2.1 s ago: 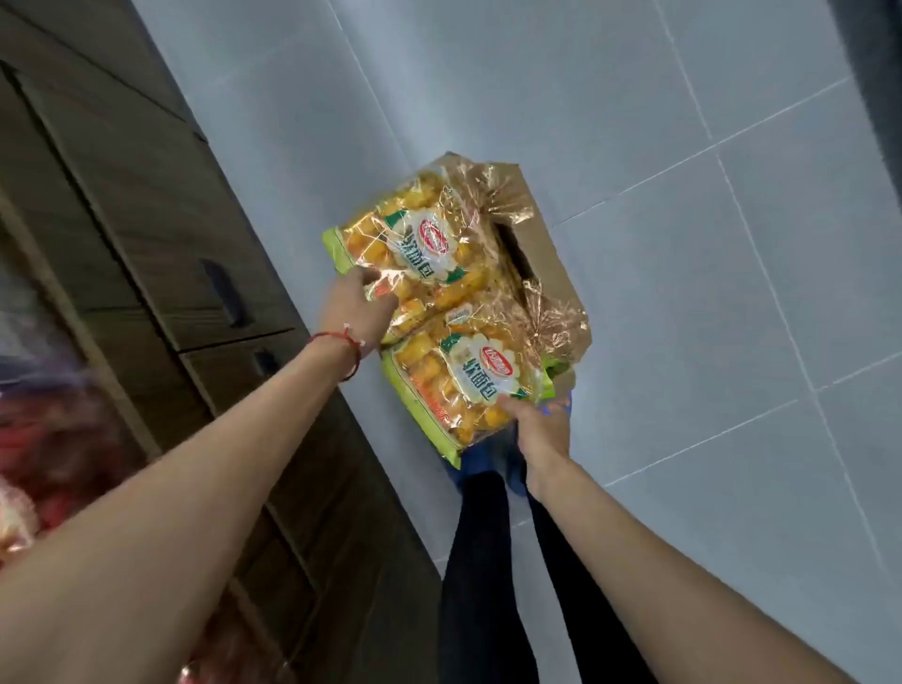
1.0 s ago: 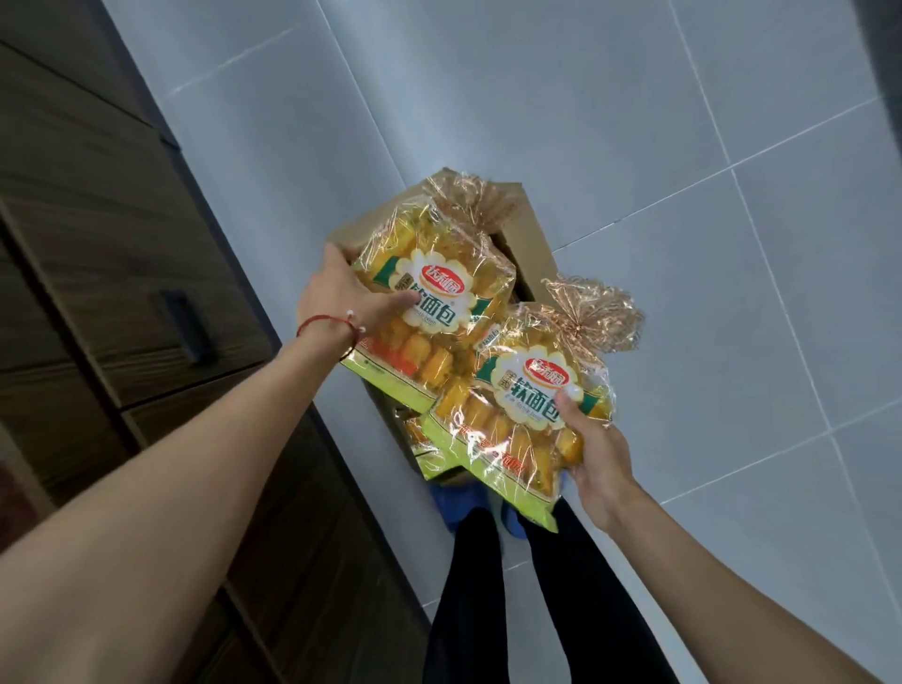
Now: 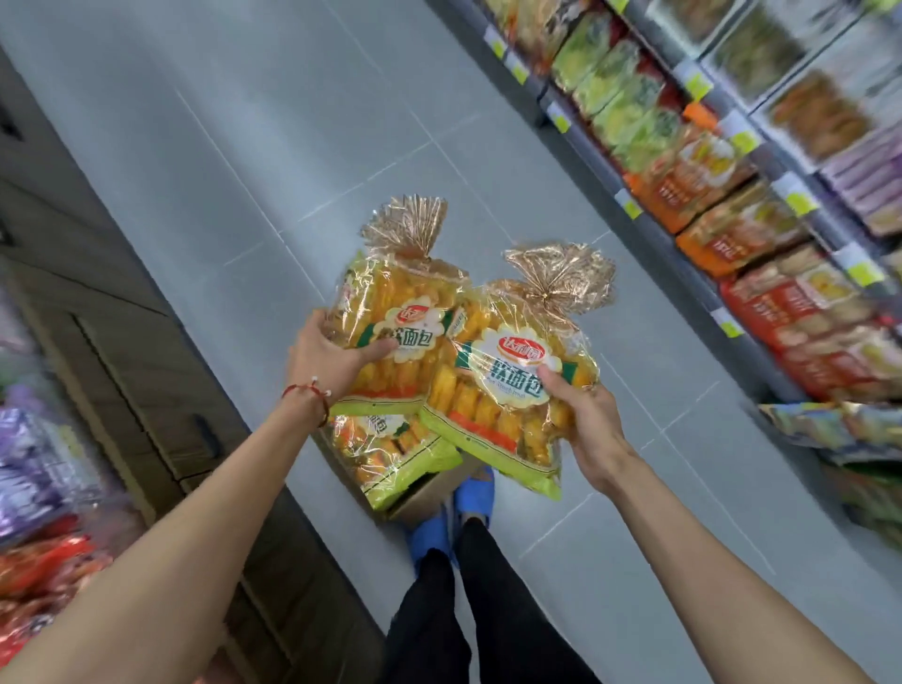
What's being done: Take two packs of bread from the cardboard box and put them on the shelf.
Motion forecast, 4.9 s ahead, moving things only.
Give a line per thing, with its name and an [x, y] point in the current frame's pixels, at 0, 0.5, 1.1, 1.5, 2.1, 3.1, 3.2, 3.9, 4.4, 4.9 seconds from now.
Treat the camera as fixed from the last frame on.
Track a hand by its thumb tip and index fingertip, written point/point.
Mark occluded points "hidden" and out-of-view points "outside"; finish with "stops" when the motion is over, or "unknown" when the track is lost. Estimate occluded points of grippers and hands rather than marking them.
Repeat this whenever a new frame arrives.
gold-tied bag of bread rolls: [399, 330] [785, 186] outside outside outside outside outside outside outside outside
gold-tied bag of bread rolls: [510, 375] outside outside outside outside outside outside outside outside outside
left hand: [404, 338]/[349, 317] [767, 219]/[613, 153] outside outside outside outside outside outside outside outside
right hand: [536, 373]/[533, 367] outside outside outside outside outside outside outside outside outside

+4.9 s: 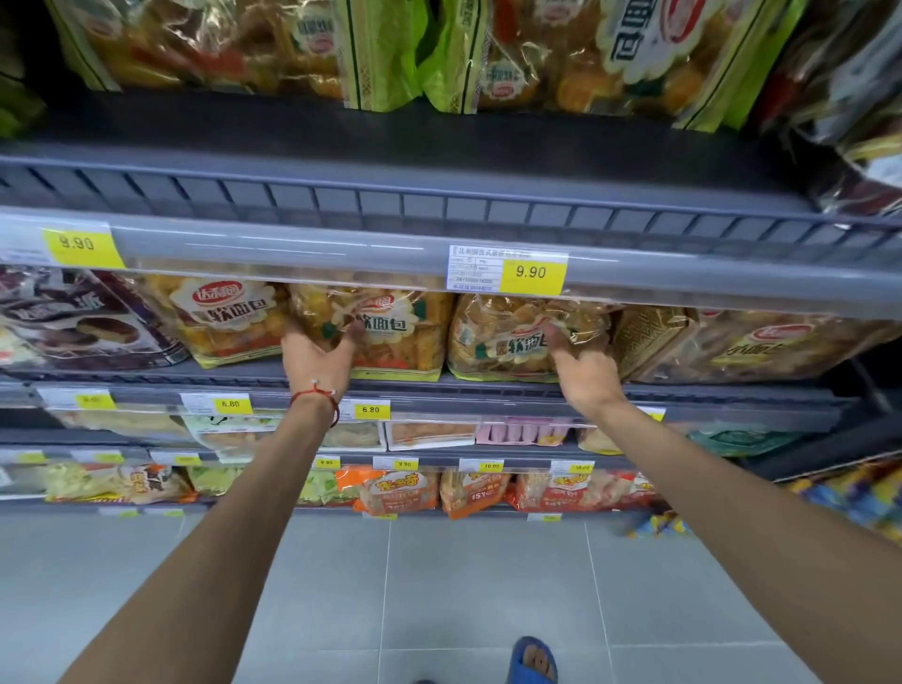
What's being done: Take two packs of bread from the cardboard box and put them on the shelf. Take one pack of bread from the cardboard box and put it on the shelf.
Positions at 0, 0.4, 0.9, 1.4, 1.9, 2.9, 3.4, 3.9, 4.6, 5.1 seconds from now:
left hand: [367, 318]/[319, 318] [388, 361]/[308, 344] [433, 425]/[387, 407] outside unknown
right hand: [549, 322]/[562, 385] [547, 319]/[574, 365] [545, 398]/[573, 374] outside outside outside outside outside outside outside

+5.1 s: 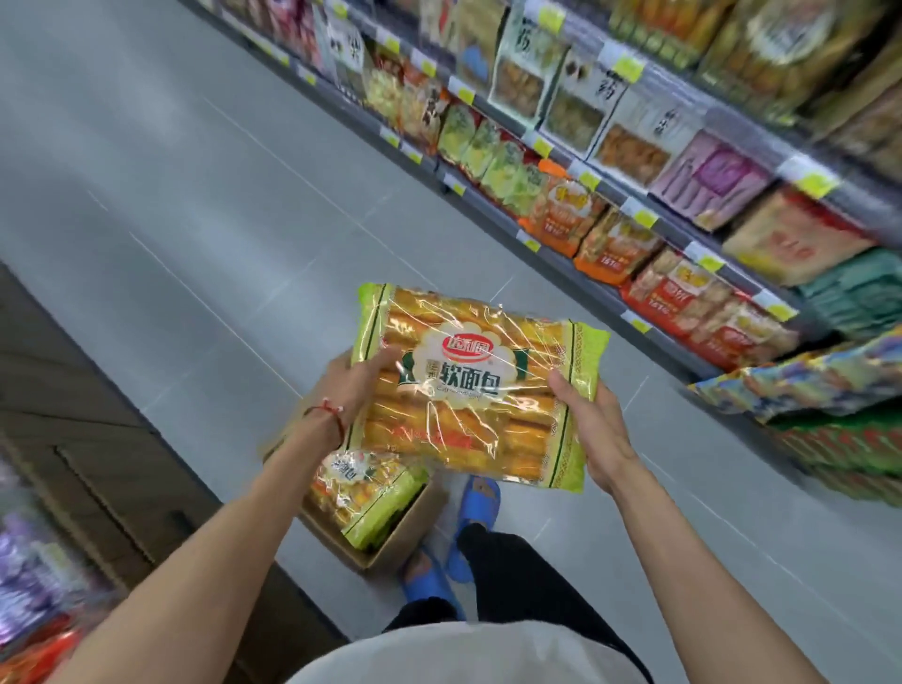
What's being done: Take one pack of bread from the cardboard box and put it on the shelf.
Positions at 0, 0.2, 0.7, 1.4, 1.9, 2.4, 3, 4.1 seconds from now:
flat green-edged bread pack: [471, 385] [535, 314] [750, 19] outside outside outside outside hidden
left hand: [400, 344]/[387, 359] [458, 277]/[443, 281] [644, 0]/[606, 13] outside outside outside outside [407, 367]/[398, 355]
right hand: [549, 373]/[550, 365] [622, 308]/[623, 297] [860, 0]/[853, 21] outside outside outside outside [479, 335]/[464, 327]

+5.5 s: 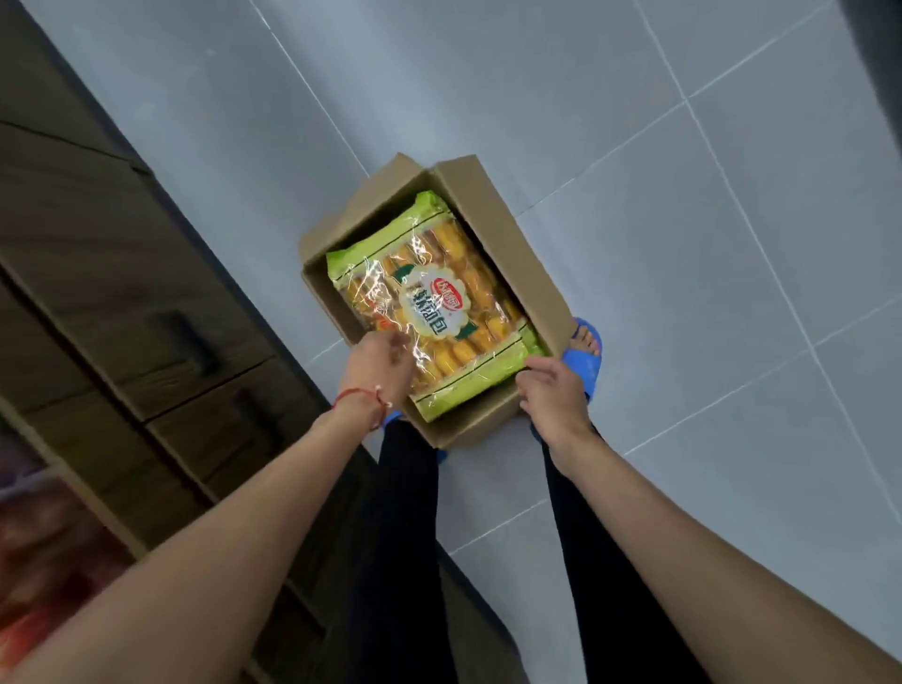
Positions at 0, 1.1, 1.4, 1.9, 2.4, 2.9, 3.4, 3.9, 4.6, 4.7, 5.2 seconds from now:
flat green-edged bread pack: [431, 303] [439, 326] [460, 333] [675, 338] outside hidden hidden hidden hidden hidden hidden
left hand: [413, 350]/[410, 343] [422, 259]/[388, 262] [425, 256]/[391, 260] [655, 263]/[542, 216] unknown
right hand: [514, 380]/[517, 364] [483, 354]/[517, 365] [536, 374]/[553, 359] [898, 373]/[878, 346] unknown

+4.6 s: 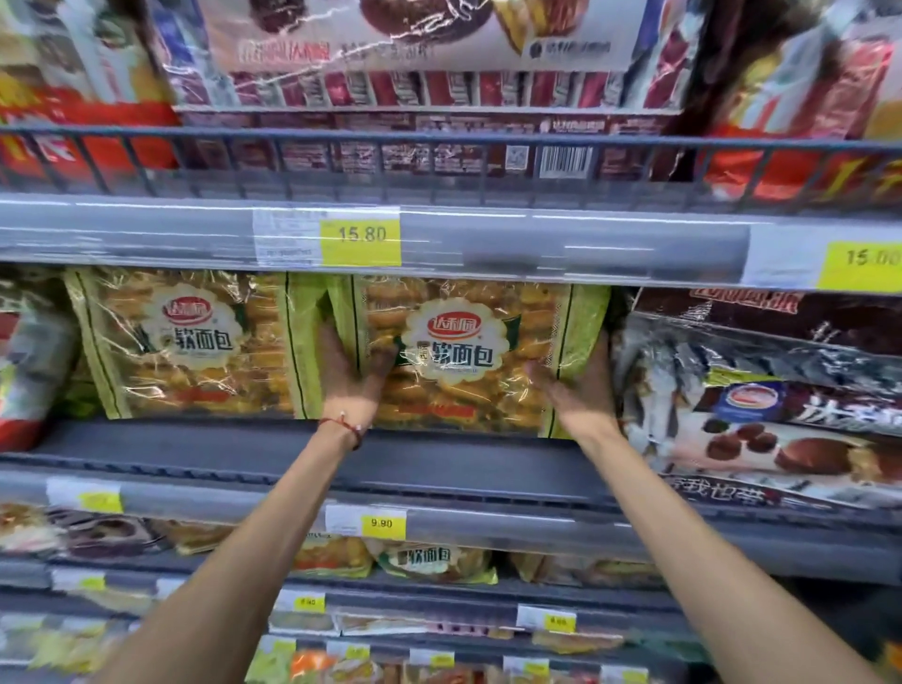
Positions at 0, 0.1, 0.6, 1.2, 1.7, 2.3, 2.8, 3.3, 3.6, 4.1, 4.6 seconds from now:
left hand: [400, 343]/[325, 303] [396, 348]/[325, 310] [378, 386]/[328, 350] outside unknown
right hand: [514, 358]/[595, 320] [510, 356]/[587, 322] [536, 398]/[590, 358] outside unknown

